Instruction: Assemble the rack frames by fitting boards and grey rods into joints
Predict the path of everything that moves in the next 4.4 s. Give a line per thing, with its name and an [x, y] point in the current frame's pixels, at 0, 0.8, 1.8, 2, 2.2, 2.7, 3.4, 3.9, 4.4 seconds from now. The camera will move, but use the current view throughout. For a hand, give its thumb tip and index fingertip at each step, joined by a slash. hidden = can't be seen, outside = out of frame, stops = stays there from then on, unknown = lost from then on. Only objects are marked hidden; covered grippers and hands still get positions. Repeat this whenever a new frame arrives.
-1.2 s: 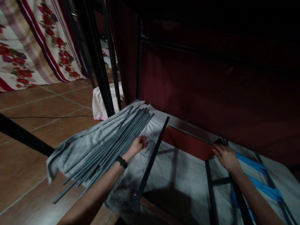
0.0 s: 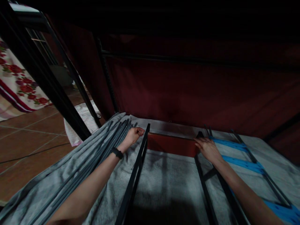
left hand: [144, 133]/[145, 134] [147, 135]/[145, 139] [143, 133]/[146, 134] [146, 133]/[147, 132] [147, 135]/[146, 132] [146, 133]/[148, 130] [146, 137]/[146, 128] [135, 152]/[136, 154] [126, 149]/[122, 153]
right hand: [197, 144]/[193, 140] [186, 143]/[182, 138] [182, 141]/[178, 138] [182, 141]/[177, 138] [182, 141]/[178, 138] [182, 141]/[177, 138] [182, 141]/[177, 138] [182, 142]/[179, 134] [201, 148]/[196, 141]

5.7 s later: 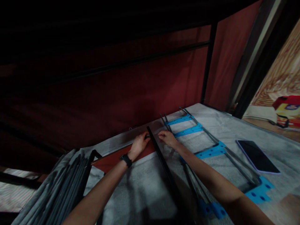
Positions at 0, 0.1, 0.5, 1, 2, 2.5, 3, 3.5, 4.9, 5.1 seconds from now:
right hand: [159, 138]/[158, 137] [158, 136]/[156, 136] [157, 134]/[153, 135] [157, 133]/[153, 135] [155, 134]/[151, 134] [155, 135]/[154, 136] [155, 135]/[154, 137] [155, 134]/[153, 136] [156, 130]/[153, 135] [155, 134]/[155, 135]

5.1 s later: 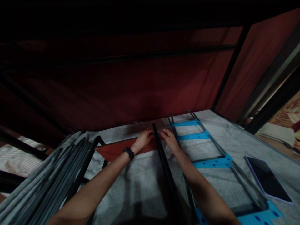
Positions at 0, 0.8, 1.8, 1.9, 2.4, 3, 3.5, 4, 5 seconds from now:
black metal rack with brown boards: [124, 149] [126, 150] [126, 150] [126, 149] [126, 150] [126, 150] [126, 150] [130, 151] [130, 151]
left hand: [153, 136]/[156, 136] [154, 136]/[156, 135] [154, 136]/[156, 136] [154, 136]/[156, 135] [154, 136]/[156, 135] [154, 136]/[156, 136] [144, 133]/[146, 129] [91, 148]/[90, 155] [91, 148]/[92, 153]

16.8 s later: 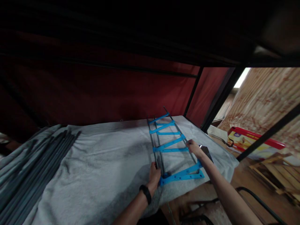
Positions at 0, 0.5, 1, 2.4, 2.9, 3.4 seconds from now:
grey rod frame with blue crosspieces: [170, 144] [156, 148] [156, 154] [152, 149] [149, 151] [145, 154]
right hand: [187, 144]/[187, 145] [166, 145]/[170, 144] [161, 155]/[164, 150] [159, 146]/[160, 137] [146, 136]/[146, 132] [142, 136]/[146, 136]

